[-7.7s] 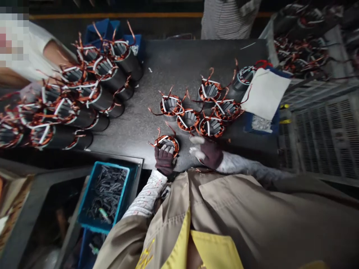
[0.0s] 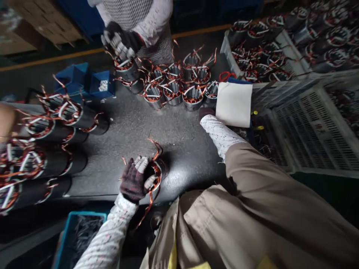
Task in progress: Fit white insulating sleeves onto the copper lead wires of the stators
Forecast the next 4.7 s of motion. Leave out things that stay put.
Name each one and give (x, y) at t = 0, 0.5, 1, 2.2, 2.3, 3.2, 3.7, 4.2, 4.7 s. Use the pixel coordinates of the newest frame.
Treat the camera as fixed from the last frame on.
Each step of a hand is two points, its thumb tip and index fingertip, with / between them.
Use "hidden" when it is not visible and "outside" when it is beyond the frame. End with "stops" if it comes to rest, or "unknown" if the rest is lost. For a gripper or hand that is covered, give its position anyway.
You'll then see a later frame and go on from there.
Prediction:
stator with copper lead wires: (151, 173) (152, 171) (156, 168) (155, 168) (155, 168) (156, 168) (157, 169) (156, 165) (155, 168)
left hand: (154, 174)/(147, 159) (158, 176)/(148, 159) (167, 160)/(164, 155) (166, 159)/(165, 156) stops

